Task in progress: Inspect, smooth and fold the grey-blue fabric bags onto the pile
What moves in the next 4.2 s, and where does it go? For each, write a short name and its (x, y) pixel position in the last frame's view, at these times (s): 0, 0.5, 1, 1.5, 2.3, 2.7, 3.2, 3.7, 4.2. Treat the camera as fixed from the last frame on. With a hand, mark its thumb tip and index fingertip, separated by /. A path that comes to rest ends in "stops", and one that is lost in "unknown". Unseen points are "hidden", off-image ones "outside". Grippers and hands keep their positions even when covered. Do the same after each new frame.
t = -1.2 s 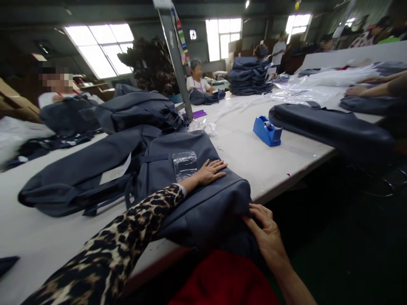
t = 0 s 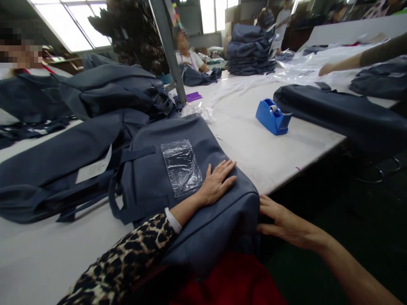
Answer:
grey-blue fabric bag with clear pocket: (188, 191) (185, 190) (187, 190) (187, 190) (191, 187) (191, 190) (184, 186) (177, 198) (160, 205)
right hand: (253, 226)/(241, 216) (249, 226)/(250, 222) (259, 218)/(254, 220) (265, 220)/(262, 221) (245, 229)/(241, 224) (253, 243)/(237, 215) (239, 221)/(237, 223) (230, 212)/(231, 205) (227, 230)/(231, 216)

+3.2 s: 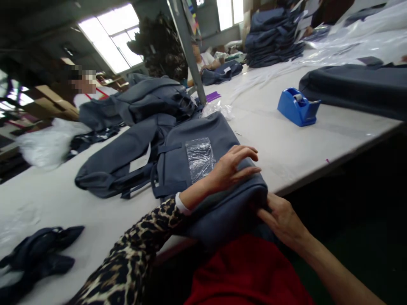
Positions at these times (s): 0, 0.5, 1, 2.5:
grey-blue fabric bag with clear pocket: (207, 174) (202, 182) (190, 185) (203, 193)
left hand: (261, 168)/(256, 165) (193, 250)/(192, 237) (187, 245)/(185, 250) outside/(241, 259)
right hand: (256, 205)/(254, 208) (247, 195)/(249, 191) (244, 210)/(248, 202) (203, 234)/(186, 218)

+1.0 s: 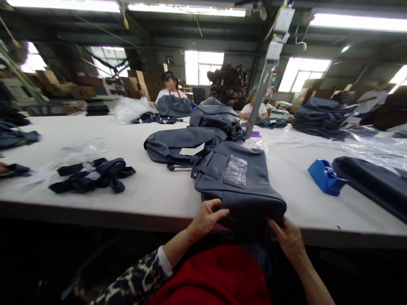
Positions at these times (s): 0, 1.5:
grey-blue fabric bag with clear pocket: (238, 182) (252, 189)
left hand: (233, 211)/(223, 216) (254, 265)/(265, 235)
right hand: (267, 217)/(268, 217) (233, 217)/(226, 201)

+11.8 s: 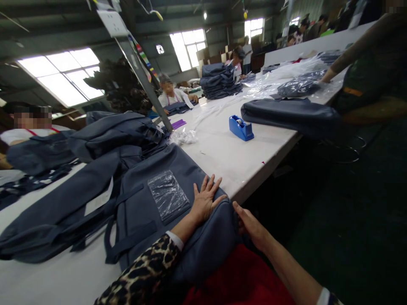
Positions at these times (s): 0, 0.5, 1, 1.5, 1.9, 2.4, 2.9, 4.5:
grey-blue fabric bag with clear pocket: (175, 210) (175, 211) (187, 207) (175, 181) (166, 188) (173, 182) (189, 182) (178, 200)
right hand: (234, 202)/(223, 216) (224, 207)/(222, 212) (239, 221)/(235, 213) (185, 225)/(193, 212) (162, 263)/(166, 253) (192, 195)/(181, 197) (209, 205)/(195, 205) (214, 218)/(195, 210)

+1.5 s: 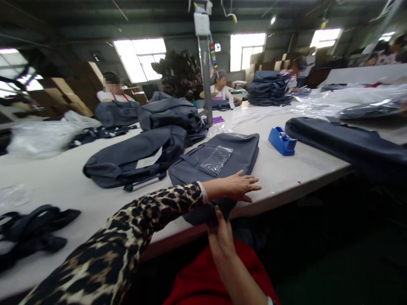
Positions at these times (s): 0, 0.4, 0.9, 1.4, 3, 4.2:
grey-blue fabric bag with clear pocket: (216, 168) (207, 171) (211, 168) (227, 173) (218, 184) (219, 190)
left hand: (251, 203)/(262, 191) (213, 212)/(219, 191) (209, 210)/(213, 191) (198, 217)/(196, 199) (187, 234)/(186, 220) (191, 222)/(193, 213)
right hand: (218, 206)/(222, 199) (194, 226)/(194, 221) (222, 185)/(212, 183) (236, 200)/(223, 194) (240, 212)/(226, 197) unknown

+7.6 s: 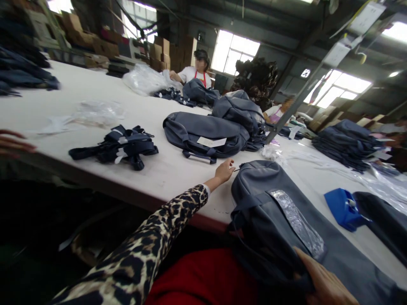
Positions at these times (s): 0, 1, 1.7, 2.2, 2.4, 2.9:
grey-blue fabric bag with clear pocket: (293, 233) (307, 234) (316, 234) (314, 226) (314, 225) (312, 216)
left hand: (235, 168)/(235, 165) (251, 206)/(265, 201) (270, 194)/(269, 199) (272, 224)/(277, 214) (269, 215)/(276, 208) (280, 206)/(279, 202)
right hand: (304, 272)/(294, 249) (288, 245)/(275, 231) (321, 247)/(311, 240) (333, 253)/(314, 244) (328, 255)/(314, 239) (334, 244)/(329, 234)

